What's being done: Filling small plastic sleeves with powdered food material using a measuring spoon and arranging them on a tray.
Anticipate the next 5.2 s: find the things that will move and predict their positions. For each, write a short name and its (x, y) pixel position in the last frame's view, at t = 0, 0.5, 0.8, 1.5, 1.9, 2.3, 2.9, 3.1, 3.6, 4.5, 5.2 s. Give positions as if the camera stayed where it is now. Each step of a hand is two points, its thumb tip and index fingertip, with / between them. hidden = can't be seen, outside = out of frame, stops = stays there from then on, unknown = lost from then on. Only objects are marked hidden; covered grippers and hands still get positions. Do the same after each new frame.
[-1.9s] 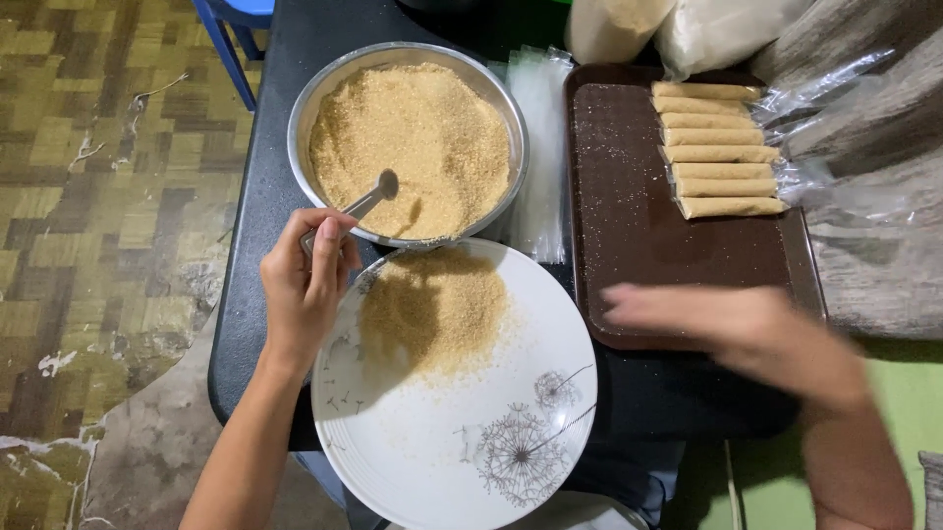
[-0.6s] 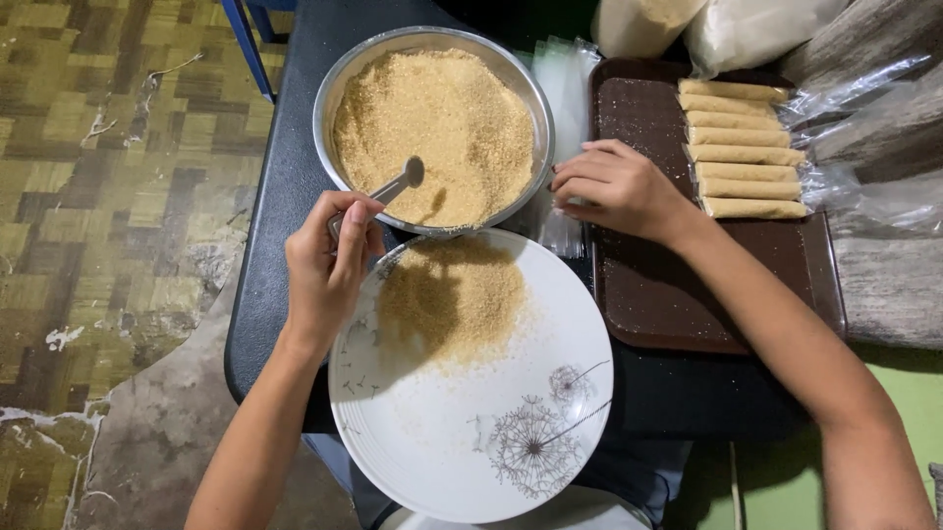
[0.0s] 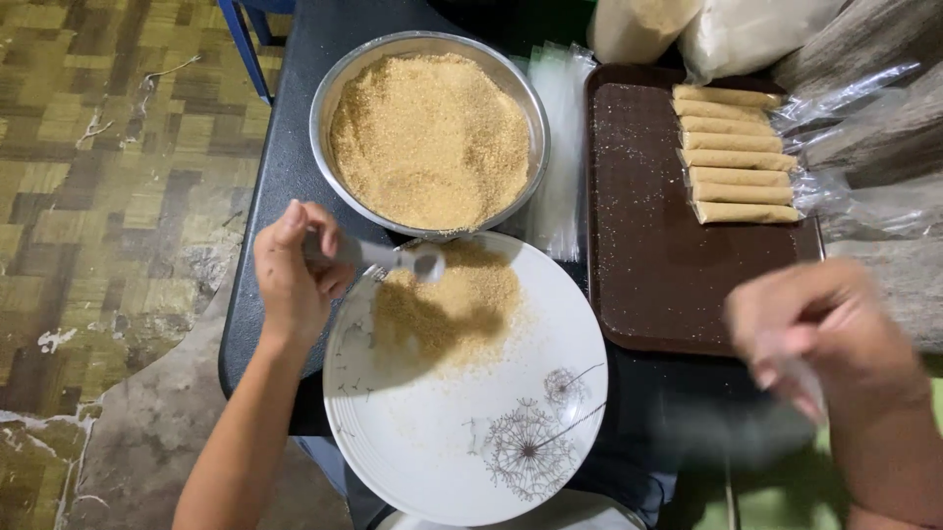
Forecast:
gray measuring spoon: (376, 255) (472, 313) (484, 299) (490, 301) (485, 295) (483, 293) (481, 288) (483, 289) (434, 243) (401, 93) (357, 139)
clear plastic sleeve: (803, 386) (616, 356) (607, 340) (585, 328) (580, 328) (583, 318) (585, 309) (586, 305) (585, 292) (593, 286) (586, 306)
left hand: (297, 207)/(329, 252) (482, 248)/(504, 273) (491, 234)/(511, 255) (498, 272)/(500, 285) (493, 266)/(495, 287) (486, 261)/(490, 284) (487, 265)/(502, 261) (487, 269)/(498, 273) (420, 233)/(435, 230) (401, 97)/(404, 102) (352, 151)/(364, 146)
right hand: (782, 346)/(768, 370) (551, 293)/(540, 289) (553, 266)/(531, 278) (527, 293)/(518, 283) (548, 272)/(511, 283) (535, 321)/(516, 291) (551, 288)/(516, 298) (543, 292)/(515, 290) (573, 252)/(534, 273) (581, 257)/(541, 255) (558, 278)/(526, 262)

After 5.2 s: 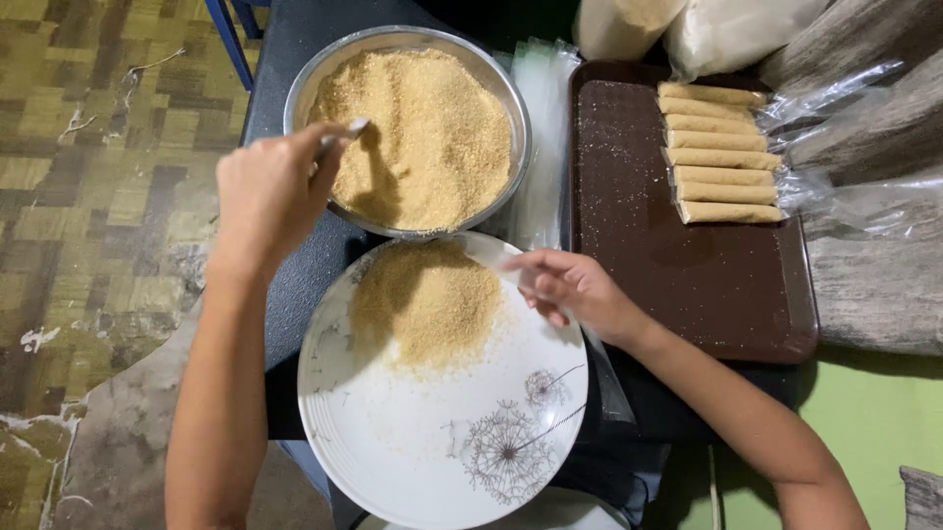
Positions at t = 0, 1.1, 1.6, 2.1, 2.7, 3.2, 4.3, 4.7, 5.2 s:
gray measuring spoon: (336, 135) (338, 168) (340, 179) (378, 224) (398, 254) (416, 275) (350, 180) (356, 188) (349, 177)
clear plastic sleeve: (569, 306) (554, 303) (556, 300) (550, 294) (548, 291) (550, 291) (550, 306) (542, 298) (541, 295)
left hand: (330, 148)/(343, 143) (300, 143)/(333, 150) (296, 148)/(332, 167) (333, 198)/(369, 227) (374, 258)/(396, 277) (405, 317)/(418, 316) (329, 189)/(353, 196) (327, 156)/(357, 188) (315, 156)/(344, 166)
right hand: (540, 278)/(509, 262) (530, 279)/(510, 271) (525, 276)/(506, 268) (516, 281)/(501, 267) (517, 278)/(503, 268) (518, 278)/(503, 265) (530, 302)/(509, 285) (522, 292)/(501, 279) (520, 287)/(500, 275)

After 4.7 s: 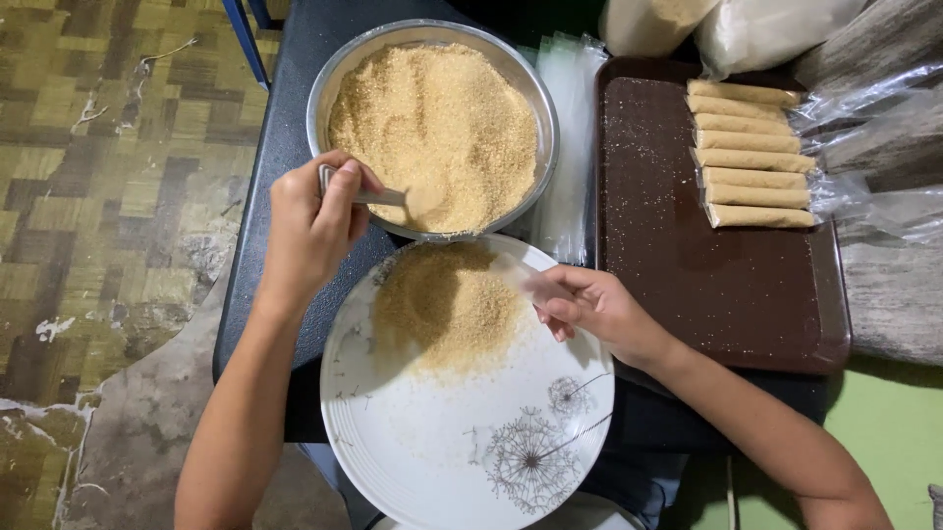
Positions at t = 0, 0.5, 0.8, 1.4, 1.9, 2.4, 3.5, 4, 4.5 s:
gray measuring spoon: (380, 194) (372, 182) (373, 195) (417, 254) (432, 281) (449, 307) (362, 180) (392, 199) (388, 200)
left hand: (352, 162)/(382, 195) (338, 160)/(367, 171) (333, 164)/(365, 185) (380, 252)/(411, 273) (412, 299)/(436, 309) (442, 360)/(454, 343) (340, 166)/(363, 185) (358, 173)/(391, 183) (347, 171)/(376, 193)

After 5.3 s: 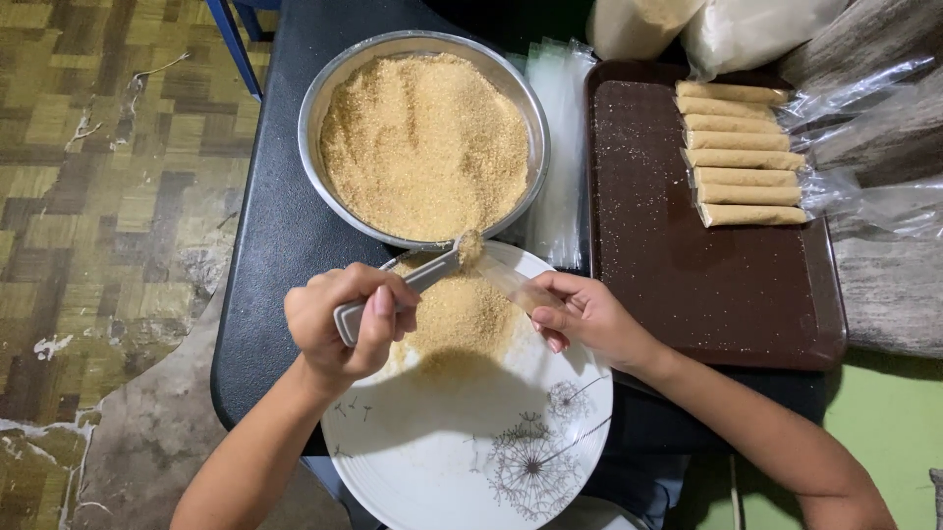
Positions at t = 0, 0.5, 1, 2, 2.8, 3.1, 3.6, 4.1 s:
gray measuring spoon: (417, 278) (430, 308) (442, 323) (367, 203) (366, 203) (372, 225) (400, 265) (421, 290)
clear plastic sleeve: (561, 314) (560, 315) (561, 315) (567, 328) (569, 337) (558, 335) (553, 327) (553, 326)
left hand: (384, 291)/(410, 304) (418, 354)/(432, 346) (432, 362)/(442, 359) (360, 197)/(376, 205) (330, 183)/(359, 189) (322, 201)/(356, 218) (357, 259)/(389, 275) (392, 306)/(418, 314)
right hand: (532, 313)/(521, 306) (532, 313)/(523, 307) (534, 314)/(525, 309) (540, 321)/(510, 310) (546, 305)/(519, 331) (536, 311)/(513, 332) (531, 306)/(508, 326) (532, 305)/(509, 323)

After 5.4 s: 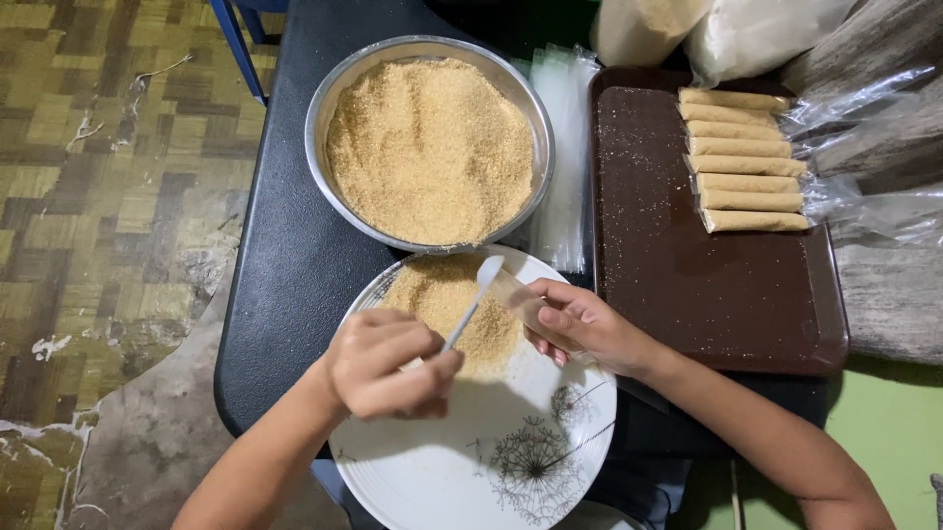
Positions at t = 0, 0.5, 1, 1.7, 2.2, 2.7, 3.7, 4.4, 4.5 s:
gray measuring spoon: (458, 327) (374, 214) (386, 224) (399, 251) (416, 275) (431, 301) (467, 327) (369, 211) (373, 212)
left hand: (446, 409)/(452, 370) (365, 209)/(383, 217) (364, 208)/(393, 216) (359, 236)/(385, 256) (384, 282)/(410, 296) (402, 327)/(423, 332) (460, 389)/(454, 365) (360, 219)/(379, 221) (367, 221)/(382, 216)
right hand: (542, 309)/(513, 306) (550, 327)/(515, 284) (542, 323)/(513, 318) (538, 325)/(514, 321) (536, 323)/(513, 318) (536, 323)/(514, 319) (538, 327)/(505, 312) (560, 353)/(559, 337) (561, 351)/(559, 331)

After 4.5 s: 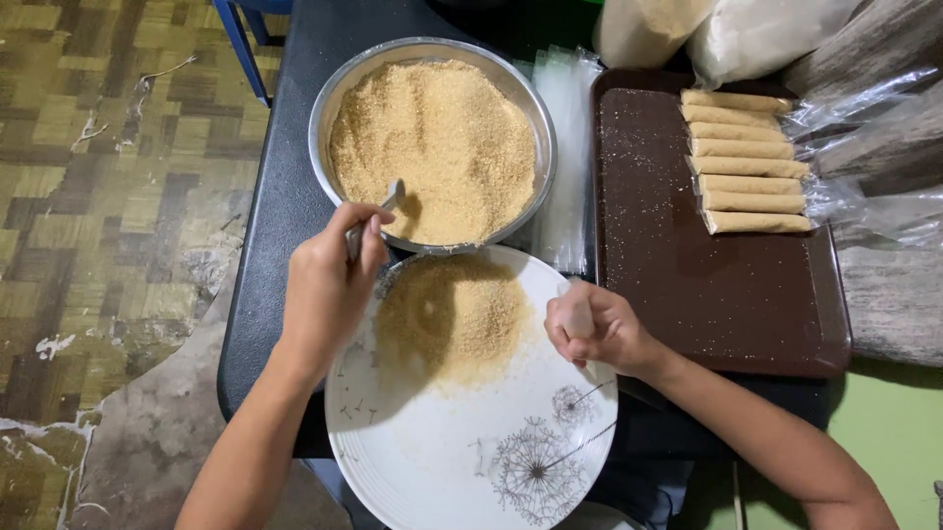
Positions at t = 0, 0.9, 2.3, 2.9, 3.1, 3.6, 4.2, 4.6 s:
gray measuring spoon: (377, 213) (391, 228) (422, 282) (418, 286) (427, 294) (447, 317) (468, 323) (426, 280)
clear plastic sleeve: (579, 330) (566, 338) (552, 330) (553, 327) (553, 327) (555, 327) (557, 327) (566, 330)
left hand: (371, 223)/(386, 218) (364, 214)/(391, 219) (398, 295)/(422, 304) (383, 297)/(412, 304) (396, 315)/(421, 317) (436, 360)/(451, 353) (451, 402)/(462, 367) (398, 355)/(418, 330)
right hand: (564, 352)/(562, 333) (543, 329)/(514, 328) (534, 318)/(509, 324) (541, 325)/(509, 291) (539, 323)/(508, 289) (541, 325)/(509, 286) (543, 326)/(510, 287) (550, 361)/(528, 286)

